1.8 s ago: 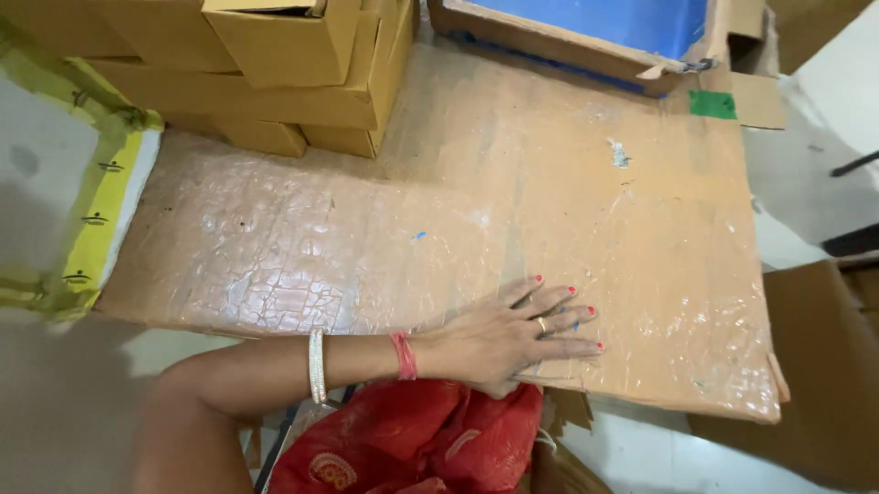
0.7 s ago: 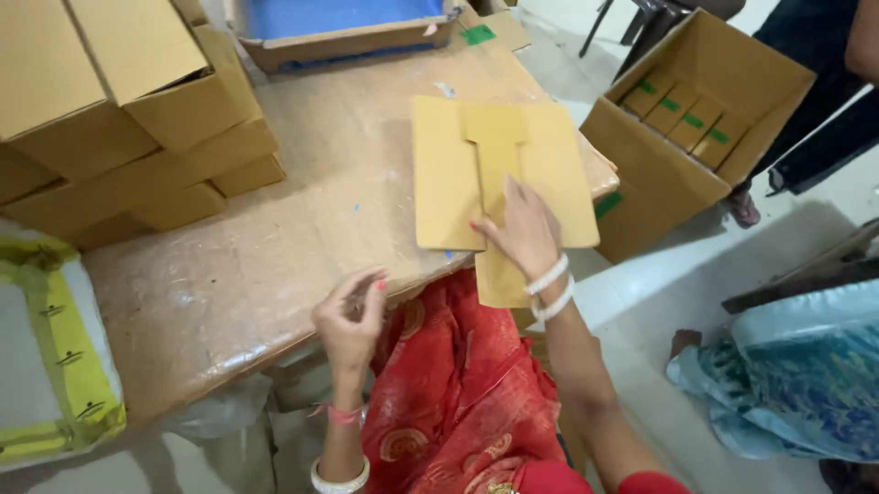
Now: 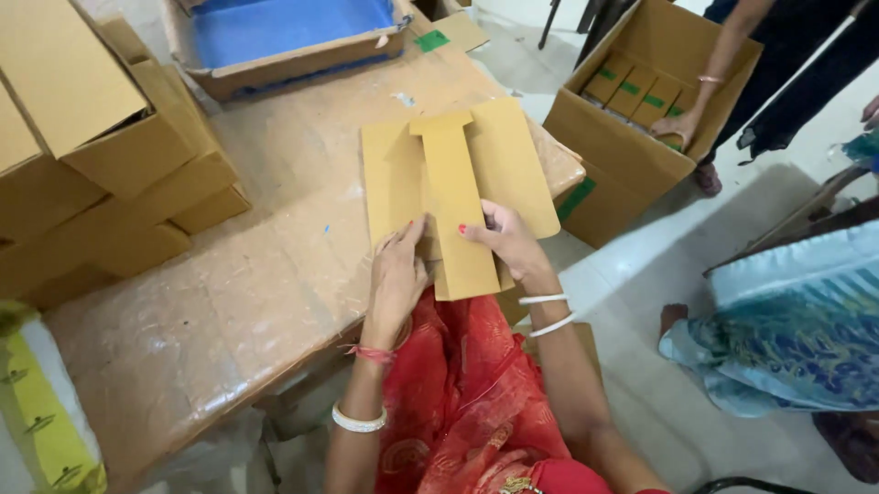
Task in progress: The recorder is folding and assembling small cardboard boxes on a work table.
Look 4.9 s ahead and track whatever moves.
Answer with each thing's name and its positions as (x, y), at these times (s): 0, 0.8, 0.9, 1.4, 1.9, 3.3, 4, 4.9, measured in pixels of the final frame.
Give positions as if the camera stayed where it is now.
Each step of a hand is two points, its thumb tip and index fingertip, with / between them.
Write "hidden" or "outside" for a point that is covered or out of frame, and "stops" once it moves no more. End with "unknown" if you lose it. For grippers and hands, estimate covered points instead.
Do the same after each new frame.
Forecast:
yellow-brown folding cardboard box: (456, 195) (410, 190) (402, 185) (399, 180) (392, 184) (439, 275) (409, 182) (420, 168)
left hand: (413, 258)/(424, 214) (426, 265)/(407, 252) (421, 267)/(409, 255) (419, 265)/(402, 251) (406, 263)/(414, 255) (295, 218)/(308, 216) (439, 271)/(412, 232) (414, 263)/(419, 241)
right hand: (461, 231)/(459, 202) (483, 199)/(467, 203) (467, 194)/(454, 195) (468, 246)/(468, 233) (460, 249)/(457, 252) (530, 284)/(523, 266) (463, 221)/(458, 231) (484, 208)/(457, 215)

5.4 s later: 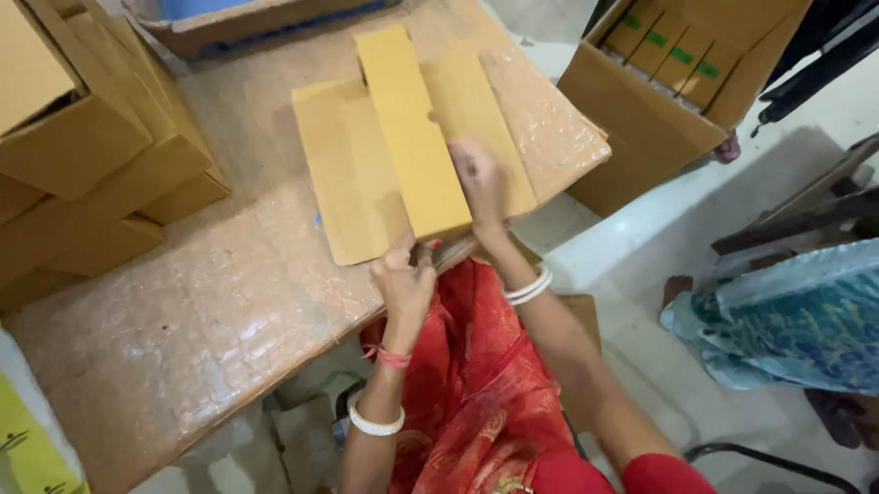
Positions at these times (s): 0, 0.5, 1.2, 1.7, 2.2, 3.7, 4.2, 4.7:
yellow-brown folding cardboard box: (415, 144) (415, 136) (455, 195) (425, 158) (426, 123) (430, 177) (468, 214) (409, 159)
left hand: (429, 239)/(425, 224) (426, 231)/(418, 226) (372, 249)/(353, 219) (415, 265)/(410, 236) (398, 211)/(404, 206) (421, 167)/(389, 151) (409, 197)/(401, 160) (401, 264)/(399, 240)
right hand: (453, 165)/(445, 162) (461, 222)/(466, 219) (503, 253)/(489, 232) (475, 235)/(460, 219) (476, 202)/(452, 192) (443, 361)/(429, 343) (512, 254)/(498, 250) (494, 222)/(483, 213)

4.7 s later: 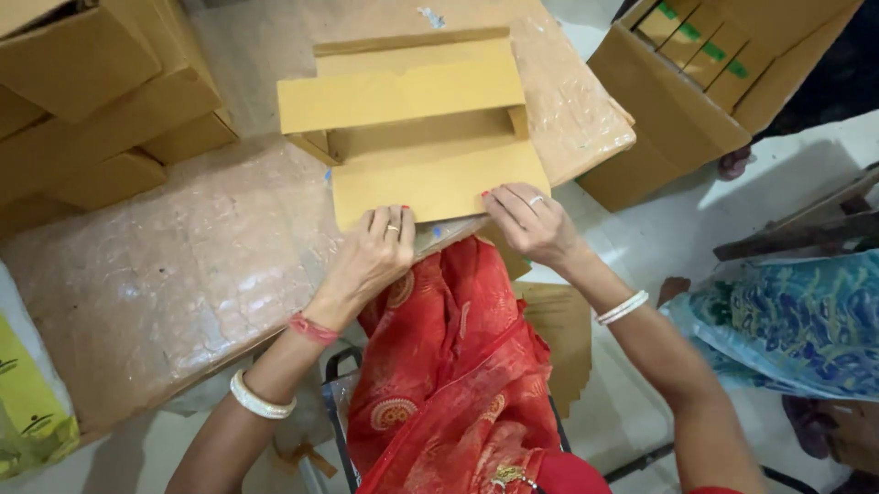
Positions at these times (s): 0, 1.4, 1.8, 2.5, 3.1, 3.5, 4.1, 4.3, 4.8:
yellow-brown folding cardboard box: (419, 126) (412, 115) (416, 120) (440, 138) (447, 134) (457, 143) (456, 140) (451, 141) (440, 90)
left hand: (396, 236)/(397, 211) (340, 199)/(332, 172) (365, 212)/(303, 167) (410, 160)/(377, 119) (421, 150)/(391, 107) (422, 146)/(395, 99) (433, 147)/(404, 98) (419, 148)/(395, 106) (445, 173)/(406, 118)
right hand: (498, 205)/(489, 194) (512, 222)/(504, 217) (455, 111)/(463, 91) (479, 162)/(481, 122) (476, 185)/(489, 137) (475, 186)/(487, 133) (477, 193)/(491, 135) (457, 213)/(488, 136) (463, 189)/(438, 126)

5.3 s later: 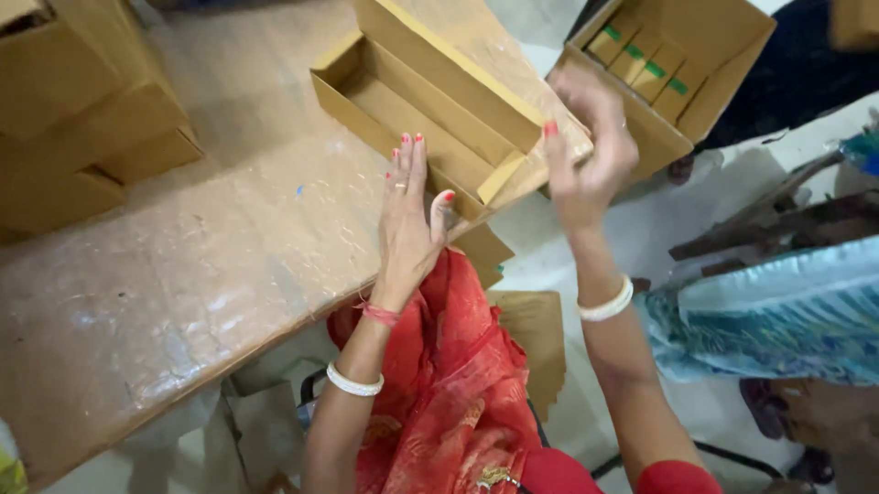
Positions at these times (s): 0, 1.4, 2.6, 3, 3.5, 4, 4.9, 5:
yellow-brown folding cardboard box: (429, 110) (419, 136) (416, 146) (421, 153) (437, 165) (443, 151) (455, 160) (450, 158)
left hand: (447, 195)/(415, 139) (455, 223)/(410, 152) (321, 111)/(323, 109) (316, 144)/(319, 101) (332, 169)/(358, 112) (339, 150)/(380, 93) (407, 173)/(425, 101) (403, 171)/(421, 101)
right hand: (538, 134)/(537, 102) (345, 82)/(322, 44) (414, 164)/(382, 128) (440, 178)/(402, 154) (460, 188)/(417, 170) (459, 181)/(423, 155) (492, 202)/(477, 133) (491, 198)/(478, 131)

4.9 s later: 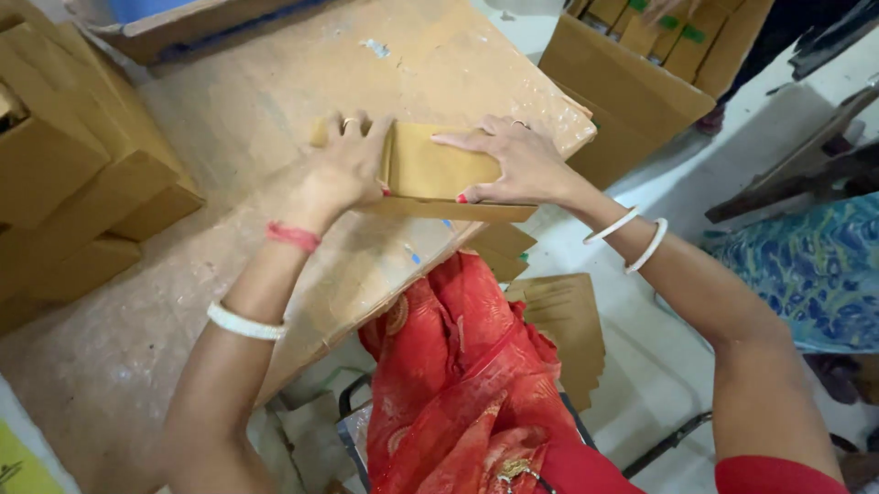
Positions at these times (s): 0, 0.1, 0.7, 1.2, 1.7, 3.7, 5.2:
yellow-brown folding cardboard box: (423, 170) (417, 169) (419, 175) (428, 191) outside hidden hidden
left hand: (380, 191)/(384, 116) (376, 190)/(379, 117) (299, 169)/(280, 121) (280, 176)/(278, 148) (262, 231)/(270, 219) (482, 242)/(513, 181) (424, 339)/(424, 304)
right hand: (465, 207)/(438, 140) (464, 204)/(438, 138) (504, 215)/(519, 161) (496, 254)/(503, 199) (19, 39)/outside (538, 241)/(556, 212) (441, 204)/(474, 117)

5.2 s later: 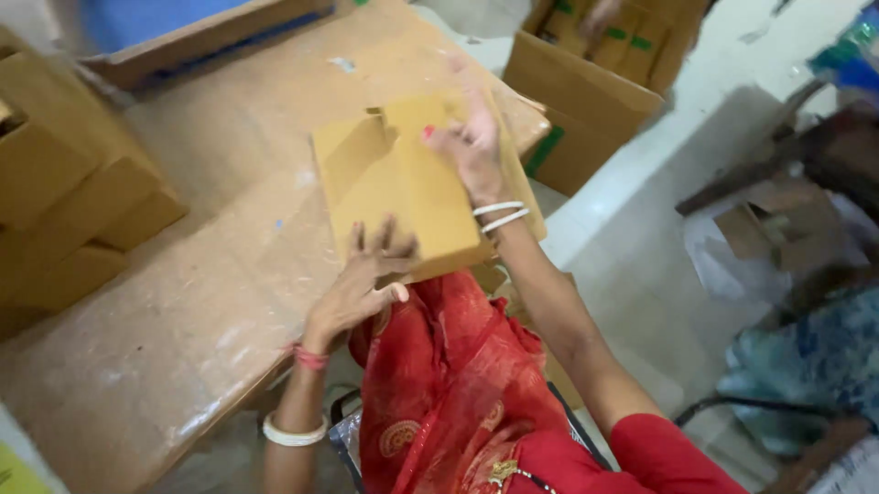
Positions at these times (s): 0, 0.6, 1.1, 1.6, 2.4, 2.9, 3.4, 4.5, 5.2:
yellow-brown folding cardboard box: (423, 185) (422, 179) (362, 164) (367, 158) (387, 151) (395, 211) (371, 248) (330, 146) (343, 146)
left hand: (413, 293)/(413, 263) (427, 264)/(426, 263) (394, 244)/(379, 230) (389, 238)/(372, 226) (376, 239)/(370, 219) (302, 259)/(305, 244) (249, 230)/(249, 216) (375, 229)/(375, 231) (376, 241)/(372, 236)
right hand: (422, 143)/(452, 60) (510, 197)/(488, 222) (432, 165)/(430, 156) (423, 219)/(416, 209) (426, 222)/(419, 217) (487, 200)/(491, 170) (460, 258)/(482, 233) (407, 213)/(422, 229) (418, 198)/(416, 211)

